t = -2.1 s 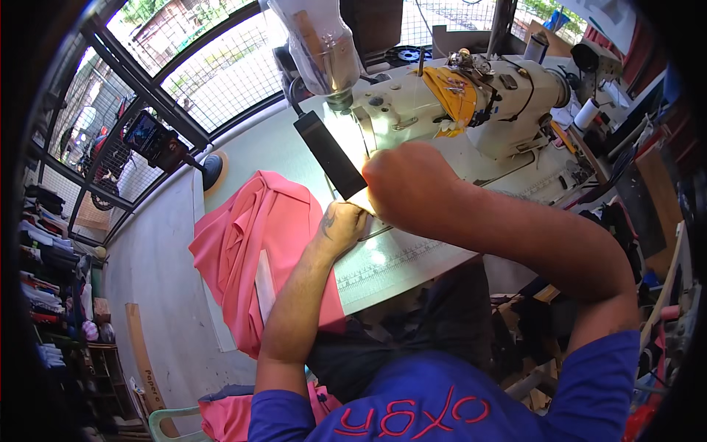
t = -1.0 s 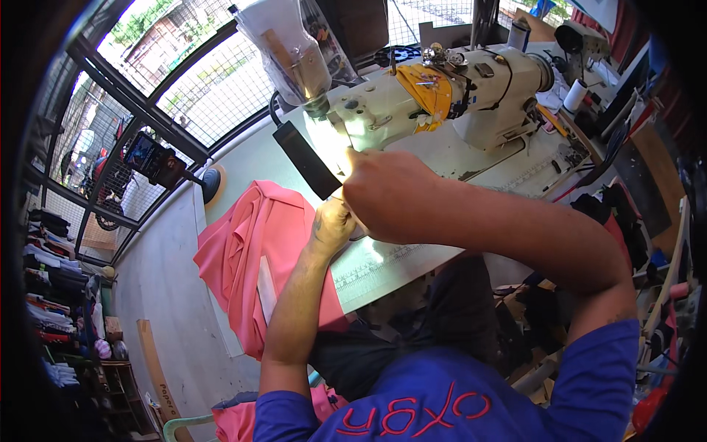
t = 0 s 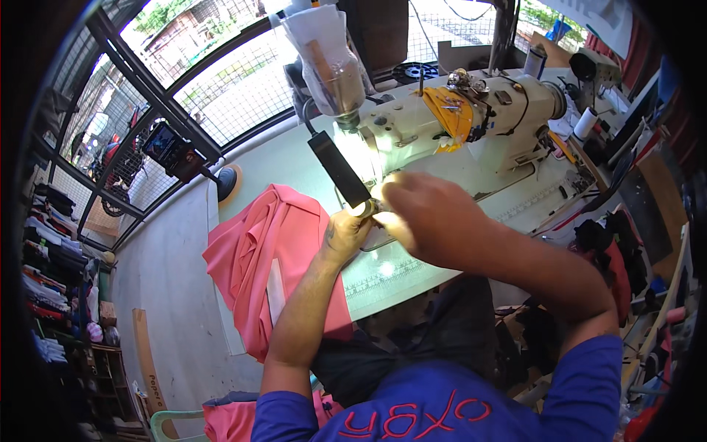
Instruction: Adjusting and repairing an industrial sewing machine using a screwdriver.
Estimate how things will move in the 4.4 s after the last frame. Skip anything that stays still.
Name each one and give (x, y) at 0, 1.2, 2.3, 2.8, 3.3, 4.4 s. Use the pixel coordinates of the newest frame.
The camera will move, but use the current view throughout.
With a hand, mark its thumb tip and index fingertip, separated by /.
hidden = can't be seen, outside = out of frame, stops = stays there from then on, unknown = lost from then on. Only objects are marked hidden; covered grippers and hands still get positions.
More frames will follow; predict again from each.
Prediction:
left hand: (373, 216)/(376, 207) (328, 205)/(329, 203) (335, 196)/(336, 198) stops
right hand: (395, 224)/(392, 212) (382, 214)/(383, 206) (450, 175)/(453, 173) (461, 199)/(461, 196) (442, 189)/(444, 188) (553, 191)/(554, 189)

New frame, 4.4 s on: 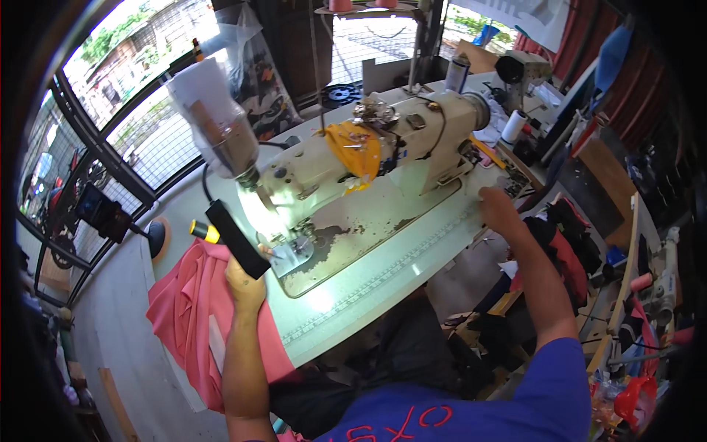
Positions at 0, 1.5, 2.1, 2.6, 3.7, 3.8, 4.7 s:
left hand: (258, 248)/(259, 248) (275, 234)/(276, 223) (274, 232)/(278, 218) (270, 231)/(274, 217) (230, 190)/(243, 193) (246, 182)/(254, 186) (251, 185)/(257, 180)
right hand: (483, 202)/(484, 200) (302, 216)/(300, 207) (304, 226)/(304, 219) (306, 228)/(307, 228) (307, 208)/(295, 214) (310, 208)/(294, 207) (304, 241)/(296, 223)

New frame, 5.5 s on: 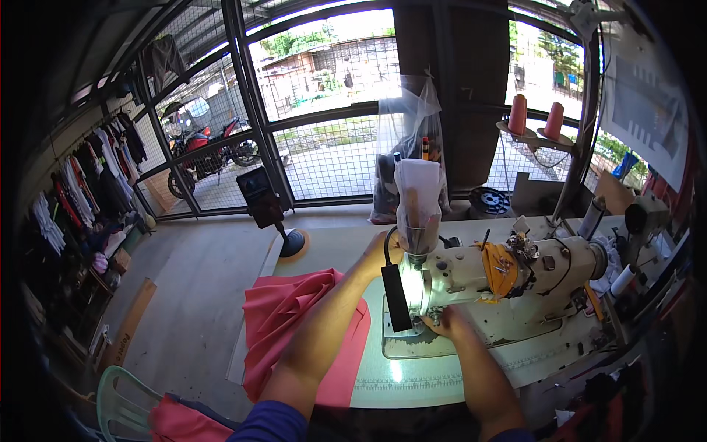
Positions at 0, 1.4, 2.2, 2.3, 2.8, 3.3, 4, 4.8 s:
yellow and black screwdriver: hidden hidden hidden hidden (342, 260) (334, 273) (333, 266) (350, 335)
left hand: (399, 246)/(409, 244) (403, 247)/(412, 239) (413, 248)/(417, 242) (399, 249)/(399, 237) (322, 236)/(322, 247) (311, 262)/(309, 272) (332, 273)/(322, 272) (343, 340)/(336, 330)
right hand: (421, 314)/(418, 303) (417, 320)/(417, 305) (429, 320)/(430, 319) (426, 319)/(426, 319) (424, 317)/(426, 316) (428, 323)/(429, 313) (417, 324)/(424, 319) (479, 315)/(482, 314)

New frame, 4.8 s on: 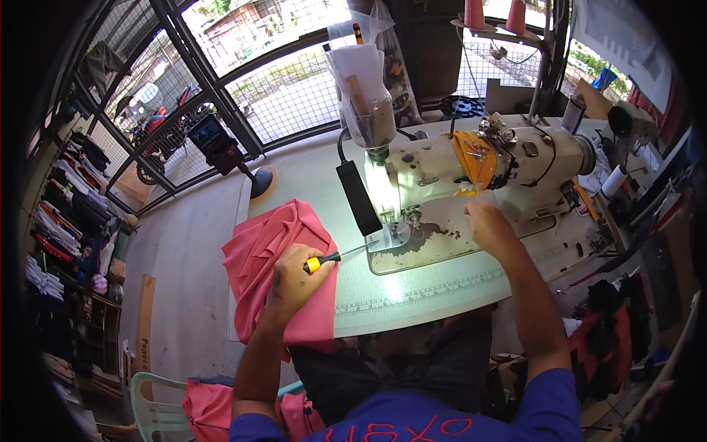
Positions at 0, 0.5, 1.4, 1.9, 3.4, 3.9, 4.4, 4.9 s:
yellow and black screwdriver: (333, 257) (327, 256) (335, 243) (342, 237) (345, 248) (346, 252) (345, 247) (339, 255)
left hand: (327, 264)/(318, 256) (324, 262)/(316, 255) (330, 248)/(328, 240) (333, 242)/(334, 234) (342, 254)/(343, 247) (344, 261)/(340, 250) (340, 254)/(334, 250) (335, 263)/(332, 254)
right hand: (466, 217)/(469, 216) (513, 196)/(517, 194) (582, 130)/(582, 141) (595, 139)/(601, 143) (415, 244)/(426, 235) (409, 249)/(416, 236) (408, 251)/(414, 237) (405, 254)/(416, 240)

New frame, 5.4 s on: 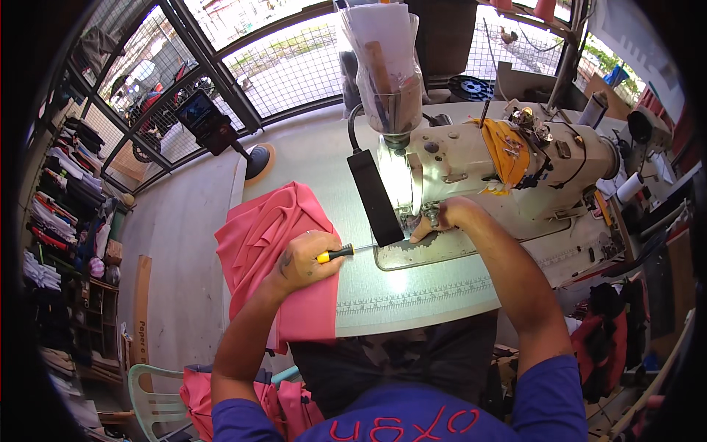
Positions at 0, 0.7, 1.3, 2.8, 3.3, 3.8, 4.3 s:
yellow and black screwdriver: (345, 251) (353, 241) (352, 255) (382, 298) (379, 297) (399, 307) (390, 388)
half-round metal needle plate: (410, 227) (410, 227) (417, 232) (421, 340) (367, 359) (316, 337) (338, 349)
left hand: (341, 259)/(338, 250) (346, 250)/(343, 245) (347, 265)/(345, 254) (379, 323)/(367, 301) (393, 372)/(377, 329) (294, 315)/(339, 318) (324, 329)/(361, 331)
right hand: (415, 246)/(425, 229) (411, 247)/(421, 229) (423, 250)/(428, 227) (435, 338)/(435, 325) (381, 352)/(376, 343) (397, 283)/(414, 278) (393, 391)/(386, 369)

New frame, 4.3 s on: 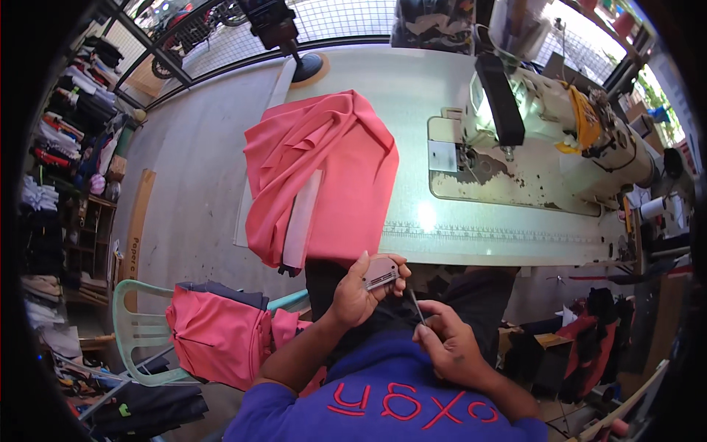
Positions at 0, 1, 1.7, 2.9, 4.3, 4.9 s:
yellow and black screwdriver: (425, 326) (457, 315) (435, 343) (436, 336) (464, 321) (457, 336)
half-round metal needle plate: (381, 272) (394, 296) (389, 299) (390, 305) (405, 301) (404, 299)
left hand: (360, 250)/(400, 259) (389, 273)/(412, 286) (378, 288)/(399, 289) (382, 294)/(399, 294) (405, 279)/(411, 297) (395, 281)/(416, 292)
right hand: (423, 331)/(420, 306) (435, 321)/(424, 290) (412, 321)/(395, 311) (435, 344)/(422, 323) (467, 333)/(452, 317) (454, 343)/(442, 325)

